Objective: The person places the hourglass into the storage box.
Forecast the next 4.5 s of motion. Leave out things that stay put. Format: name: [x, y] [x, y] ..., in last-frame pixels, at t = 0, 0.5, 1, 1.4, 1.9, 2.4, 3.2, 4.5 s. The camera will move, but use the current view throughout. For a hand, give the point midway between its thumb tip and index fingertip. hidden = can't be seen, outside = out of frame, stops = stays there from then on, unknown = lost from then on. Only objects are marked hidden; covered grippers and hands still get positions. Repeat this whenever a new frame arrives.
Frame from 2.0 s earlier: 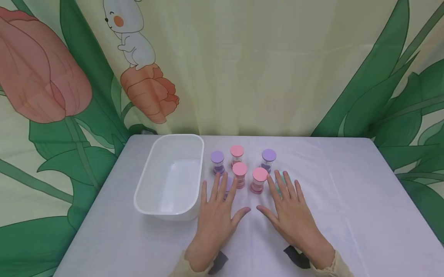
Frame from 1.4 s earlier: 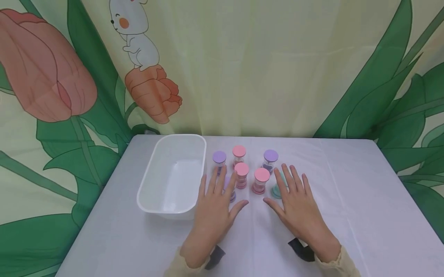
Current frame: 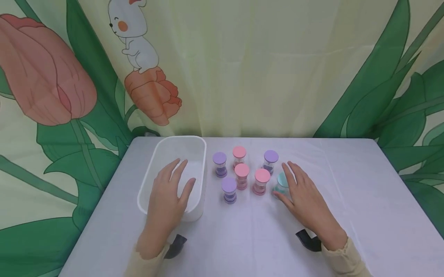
teal hourglass: [281, 185] [281, 185] [281, 185] [281, 185] [281, 185] [281, 186] [281, 184] [279, 173]
left hand: [191, 171] [173, 169] [160, 167] [151, 165] stops
right hand: [282, 180] [285, 180] [286, 180] [287, 181] [286, 184] [287, 183] [287, 181] [286, 170]

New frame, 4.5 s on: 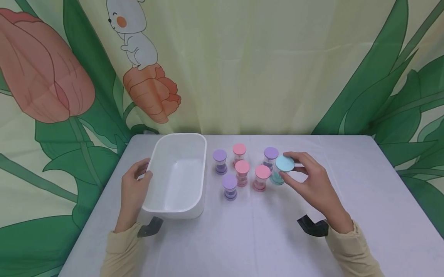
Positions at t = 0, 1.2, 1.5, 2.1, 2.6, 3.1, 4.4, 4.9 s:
teal hourglass: [281, 170] [270, 159] [263, 157] [250, 151] [239, 146] [221, 144] [192, 139] [186, 143]
right hand: [286, 167] [275, 154] [267, 152] [254, 146] [241, 142] [223, 139] [191, 133] [184, 136]

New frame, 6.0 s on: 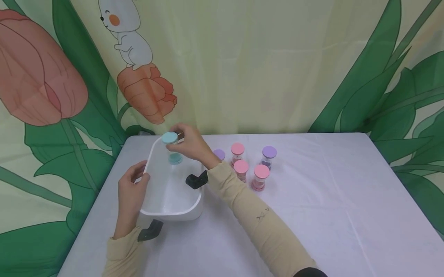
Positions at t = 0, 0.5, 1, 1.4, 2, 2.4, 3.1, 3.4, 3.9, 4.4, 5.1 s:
teal hourglass: [173, 148] [170, 151] [172, 155] [173, 156] [175, 159] stops
right hand: [170, 140] [167, 144] [169, 150] [169, 151] [173, 155] [172, 154] [166, 150] [169, 147] [182, 147] [194, 150] [214, 153]

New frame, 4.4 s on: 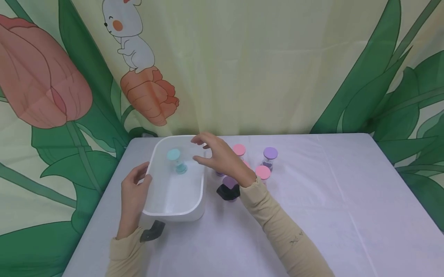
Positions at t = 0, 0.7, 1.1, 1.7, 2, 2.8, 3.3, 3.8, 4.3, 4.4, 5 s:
right hand: [195, 151] [215, 154] [225, 157] [239, 161] [245, 164] [258, 170] [262, 173] [262, 175] [262, 175] [262, 173] [261, 168]

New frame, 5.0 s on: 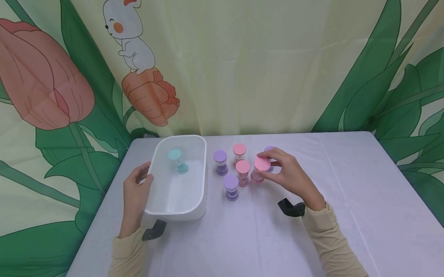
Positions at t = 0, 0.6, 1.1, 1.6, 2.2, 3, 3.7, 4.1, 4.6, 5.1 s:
pink hourglass: [260, 170] [258, 166] [257, 166] [256, 165] [247, 157] [234, 152] [220, 145] [212, 143] [204, 139] [197, 139]
right hand: [261, 167] [259, 164] [256, 163] [255, 161] [247, 154] [233, 148] [219, 140] [211, 137] [203, 132] [195, 132]

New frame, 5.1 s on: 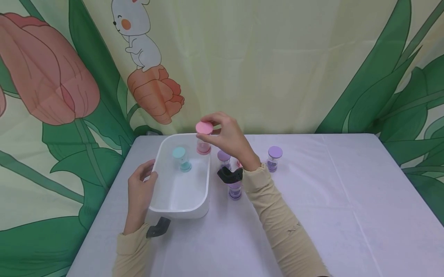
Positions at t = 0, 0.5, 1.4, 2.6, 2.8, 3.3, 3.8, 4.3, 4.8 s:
pink hourglass: [204, 138] [197, 139] [192, 144] [193, 151] [193, 152] [194, 154] stops
right hand: [201, 130] [193, 131] [189, 136] [189, 145] [188, 147] [189, 149] [191, 151] [191, 152] [189, 148]

